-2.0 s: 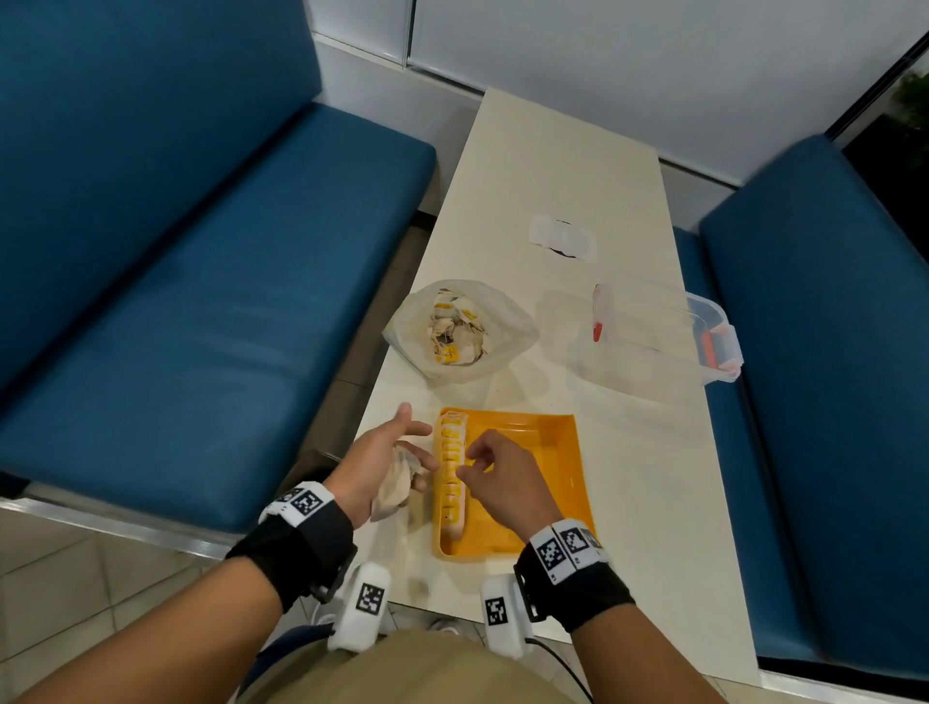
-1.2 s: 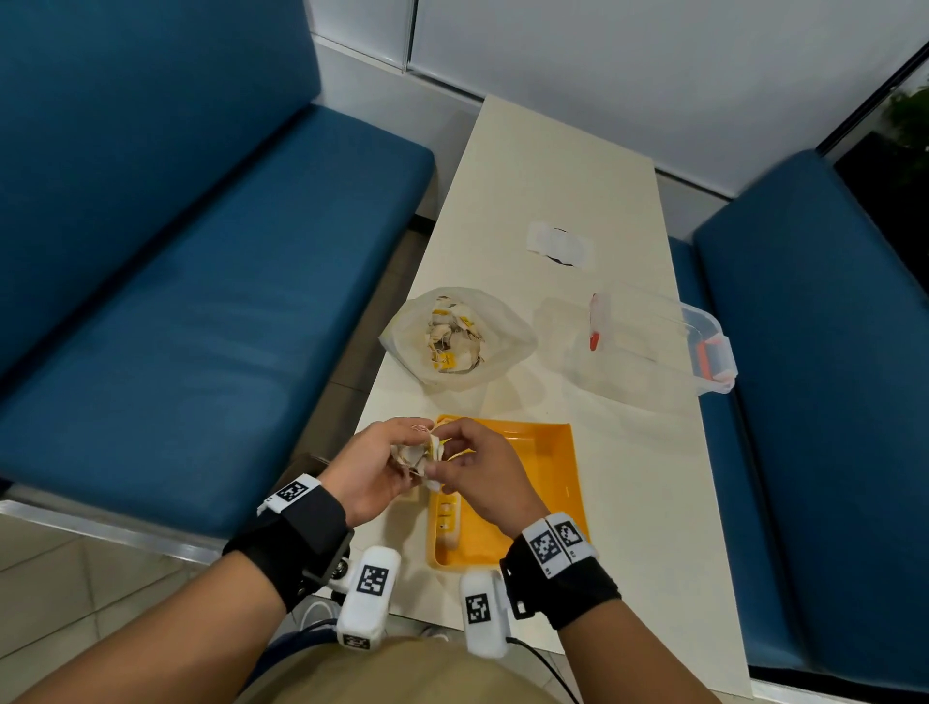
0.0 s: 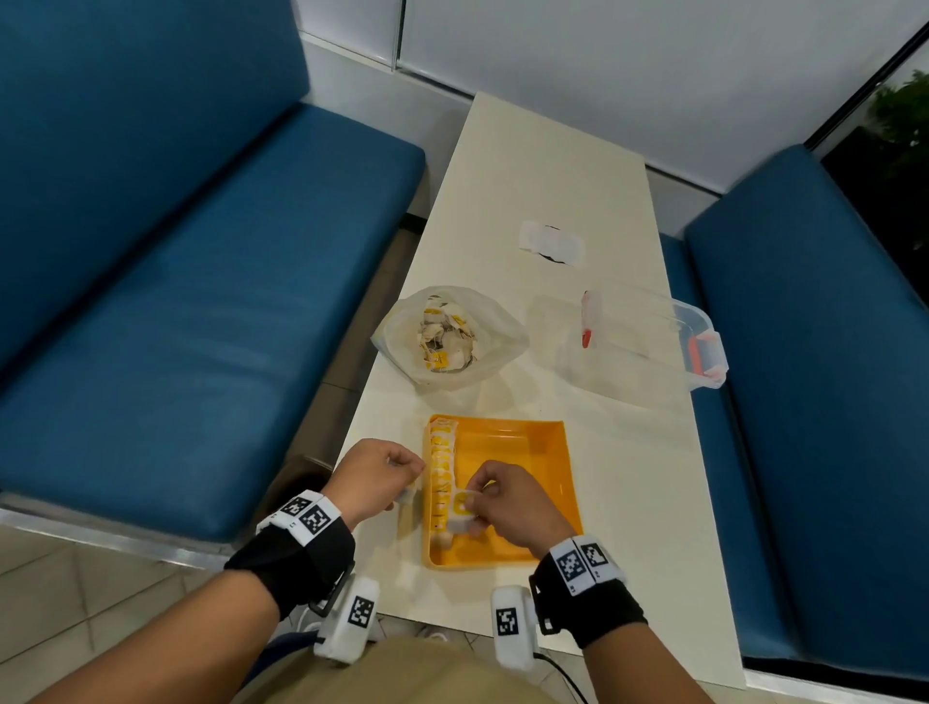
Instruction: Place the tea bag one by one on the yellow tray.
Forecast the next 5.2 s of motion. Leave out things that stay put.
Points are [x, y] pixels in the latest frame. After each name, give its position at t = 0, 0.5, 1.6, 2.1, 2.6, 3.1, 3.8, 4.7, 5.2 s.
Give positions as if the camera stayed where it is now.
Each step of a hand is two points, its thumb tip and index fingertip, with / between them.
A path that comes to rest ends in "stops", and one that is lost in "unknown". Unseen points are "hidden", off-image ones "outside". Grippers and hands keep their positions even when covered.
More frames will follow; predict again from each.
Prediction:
small bunch of tea bags: hidden hidden [400, 479] [405, 465] [398, 480] [408, 498] [408, 498] [390, 499] [401, 474]
tea bag with yellow tag: [462, 515] [449, 548] [442, 541] [442, 541] hidden hidden hidden hidden hidden
tea bag with yellow tag: hidden hidden hidden [435, 469] [455, 525] [445, 551] [445, 539] [442, 553] [442, 553]
left hand: [419, 462]/[425, 469] [444, 498]/[424, 505] [406, 483]/[420, 468] [433, 483]/[441, 442] [425, 493]/[438, 473] [434, 528]/[444, 494] [434, 527]/[444, 494] [399, 429]/[427, 456] [407, 455]/[428, 449]
right hand: [466, 499]/[470, 497] [449, 525]/[452, 519] [449, 520]/[451, 519] [443, 469]/[448, 464] [466, 514]/[465, 512] [456, 541]/[446, 537] [443, 555]/[444, 527] [443, 481]/[455, 474] [420, 495]/[420, 469]

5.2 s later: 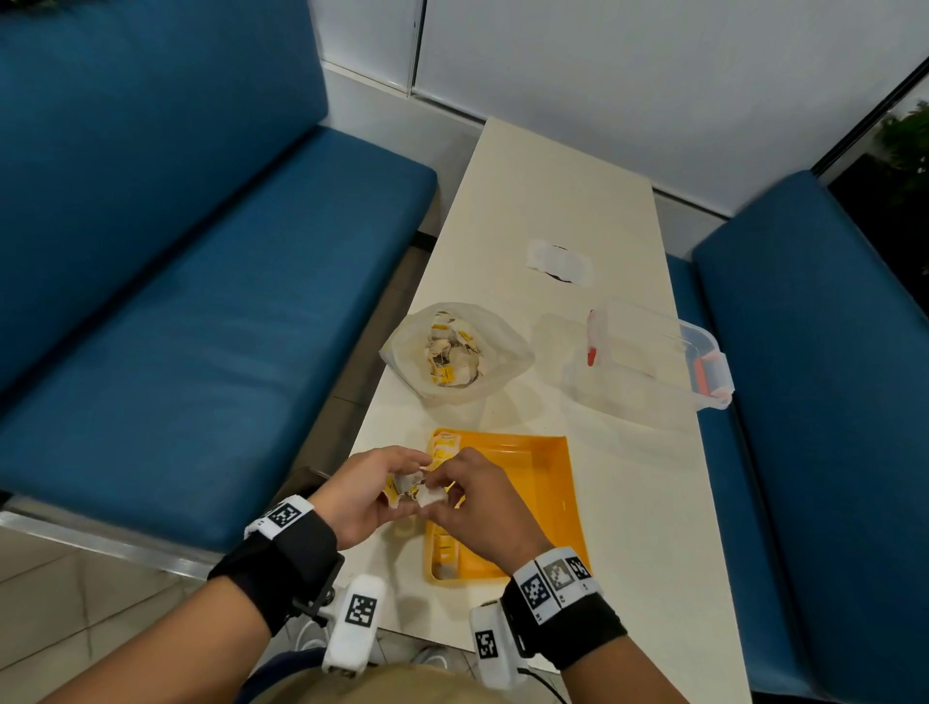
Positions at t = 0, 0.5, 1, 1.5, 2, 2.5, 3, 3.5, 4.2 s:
small bunch of tea bags: [405, 486] [417, 468] [425, 452] hidden hidden hidden [405, 452] [419, 449] [417, 437]
tea bag with yellow tag: [431, 495] [452, 478] [454, 450] [477, 459] [465, 450] [465, 450] hidden hidden hidden
left hand: [412, 467]/[433, 462] [411, 472]/[439, 456] [464, 466]/[461, 463] [441, 465]/[427, 432] [440, 470]/[434, 431] [434, 440]/[429, 446] [401, 394]/[438, 426] [433, 425]/[445, 434] [460, 459]/[463, 426]
right hand: [423, 508]/[425, 482] [456, 466]/[452, 466] [467, 448]/[464, 445] [493, 441]/[484, 447] [482, 439]/[477, 443] [477, 435]/[484, 435] [402, 481]/[411, 463] [445, 447]/[431, 441] [472, 447]/[454, 439]

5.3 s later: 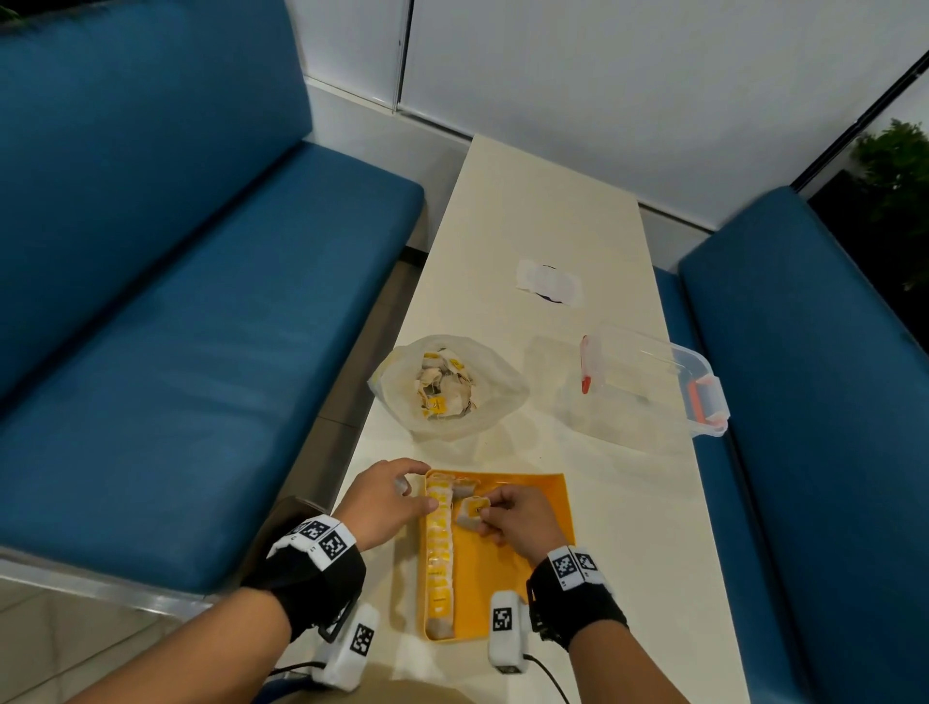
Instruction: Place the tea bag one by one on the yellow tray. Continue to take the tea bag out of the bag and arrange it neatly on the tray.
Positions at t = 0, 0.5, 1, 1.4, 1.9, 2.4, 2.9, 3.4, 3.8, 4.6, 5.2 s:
translucent plastic bag: [449, 386] [449, 386] [449, 386] [449, 386] [449, 386] [449, 386] [449, 386] [449, 386] [449, 386] [453, 375] [459, 364]
large bunch of tea bags: [444, 386] [444, 386] [444, 386] [444, 386] [444, 386] [444, 386] [444, 386] [444, 386] [444, 386] [444, 386] [479, 390]
tea bag with yellow tag: hidden hidden hidden [424, 473] [446, 468] [473, 492] [472, 467] [477, 523] [462, 507] stops
left hand: [437, 497]/[430, 464] [437, 498]/[431, 468] [437, 493]/[423, 459] [426, 464]/[444, 458] [430, 455]/[449, 445] [458, 482]/[461, 450] [472, 477]/[470, 474] [439, 498]/[435, 465] [436, 498]/[433, 467] [416, 393]/[426, 383] [465, 386]/[465, 390]
right hand: [484, 513]/[482, 511] [473, 497]/[473, 493] [464, 506]/[469, 493] [446, 490]/[450, 481] [454, 483]/[462, 471] [493, 475]/[481, 464] [475, 476]/[475, 473] [483, 520]/[485, 520] [466, 506]/[470, 509] [526, 374]/[516, 370] [518, 380]/[505, 376]

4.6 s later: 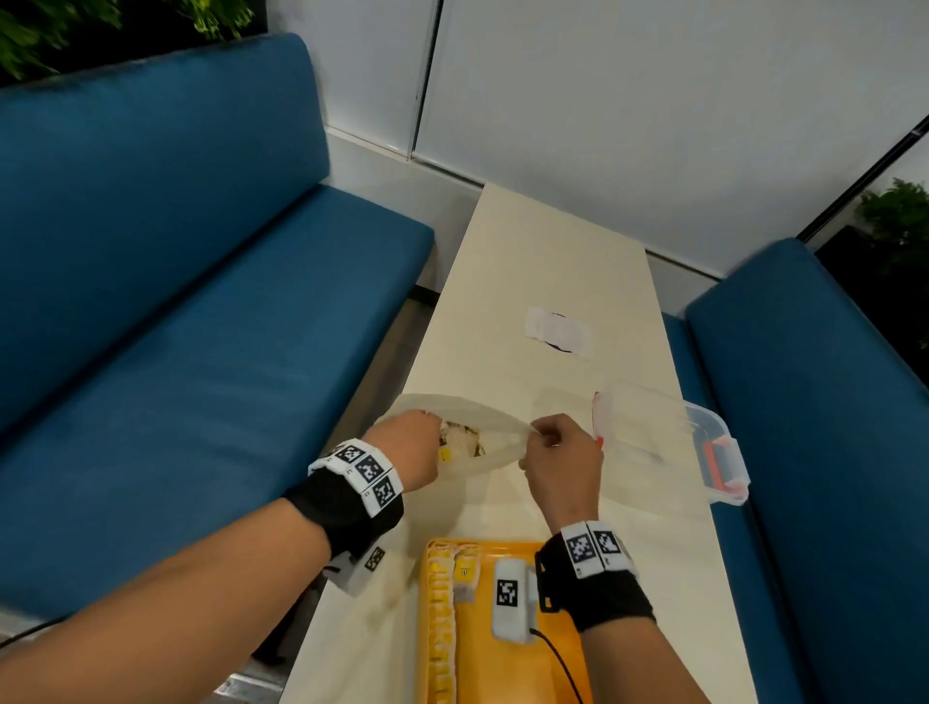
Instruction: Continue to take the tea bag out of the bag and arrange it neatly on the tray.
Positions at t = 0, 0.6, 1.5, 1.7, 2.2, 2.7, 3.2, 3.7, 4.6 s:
translucent plastic bag: [462, 435] [469, 424] [474, 426] [474, 426] [481, 428] [482, 428] [481, 439] [476, 444] [476, 444]
large bunch of tea bags: [459, 441] [487, 447] [485, 452] [485, 456] [493, 459] [500, 453] [494, 440] [484, 417] [454, 540]
left hand: [422, 452]/[433, 441] [473, 444]/[473, 447] [476, 448]/[481, 445] [483, 453]/[475, 459] [489, 453]/[494, 447] [489, 455]/[489, 456] [480, 448]/[511, 432] [488, 392]/[499, 400] [460, 500]/[481, 500]
right hand: [537, 438]/[527, 433] [529, 443]/[516, 439] [532, 444]/[518, 441] [531, 445]/[516, 443] [543, 443]/[530, 440] [555, 447]/[544, 447] [553, 450]/[543, 451] [549, 451]/[557, 432] [462, 564]/[458, 533]

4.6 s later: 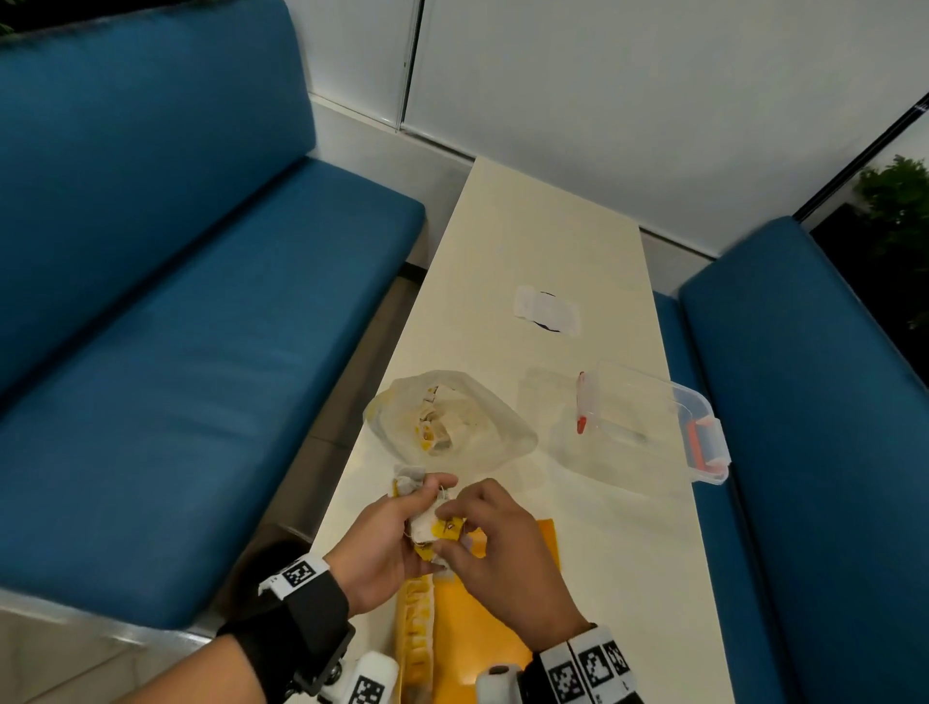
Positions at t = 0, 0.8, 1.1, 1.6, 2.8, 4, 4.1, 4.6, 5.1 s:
large bunch of tea bags: [428, 520] [432, 540] [436, 546] [441, 558] [392, 522] [401, 540] [403, 541] [424, 548] [420, 545]
tea bag with yellow tag: hidden [464, 528] [482, 508] [462, 543] [489, 536] [446, 565] [444, 565] hidden hidden
left hand: [437, 480]/[459, 480] [419, 478]/[456, 504] [434, 493]/[466, 514] [452, 504]/[472, 530] [391, 473]/[427, 497] [403, 491]/[436, 518] [405, 490]/[438, 517] [431, 492]/[458, 521] [413, 488]/[448, 514]
right hand: [436, 543]/[433, 513] [477, 525]/[477, 519] [493, 507]/[484, 490] [473, 541]/[446, 508] [501, 530]/[509, 528] [453, 563]/[457, 553] [460, 549]/[466, 543] [426, 534]/[411, 524] [467, 533]/[472, 532]

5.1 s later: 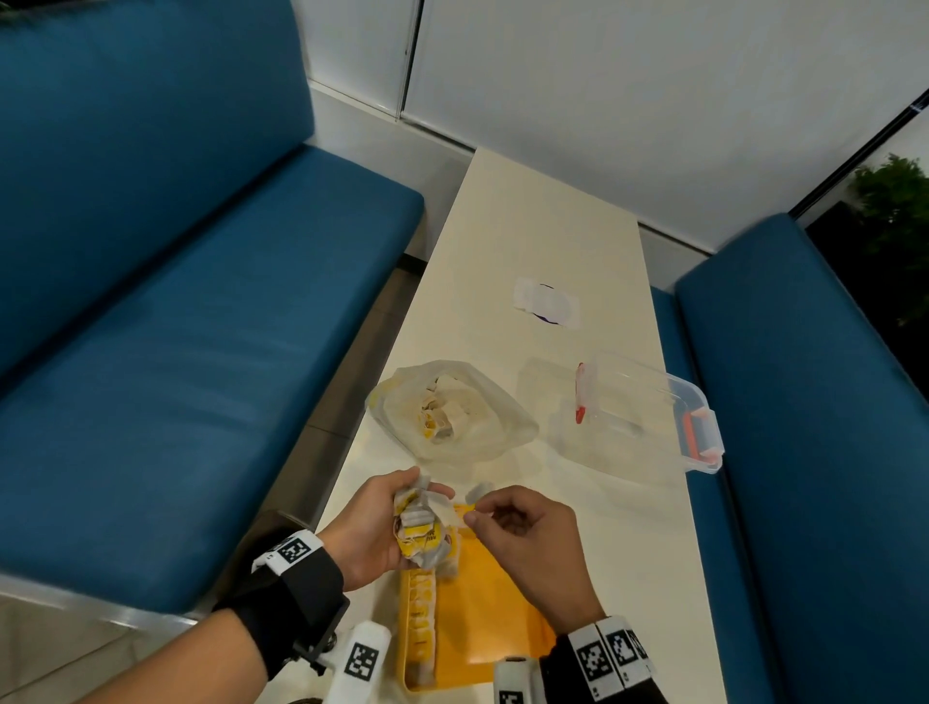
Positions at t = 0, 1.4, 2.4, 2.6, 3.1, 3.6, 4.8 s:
large bunch of tea bags: [424, 528] [427, 537] [382, 529] [381, 531] [385, 544] [386, 545] [388, 528]
tea bag with yellow tag: [476, 496] [482, 505] [488, 575] [475, 594] [452, 573] [448, 570] [468, 561]
left hand: [417, 473]/[451, 499] [443, 491]/[464, 526] [400, 487]/[415, 518] [399, 488]/[415, 518] [406, 500]/[421, 531] [408, 502]/[422, 536] [407, 489]/[420, 519]
right hand: [471, 516]/[476, 515] [502, 504]/[493, 495] [493, 572]/[501, 567] [491, 593]/[480, 579] [463, 576]/[457, 562] [459, 554]/[464, 536] [488, 574]/[476, 524]

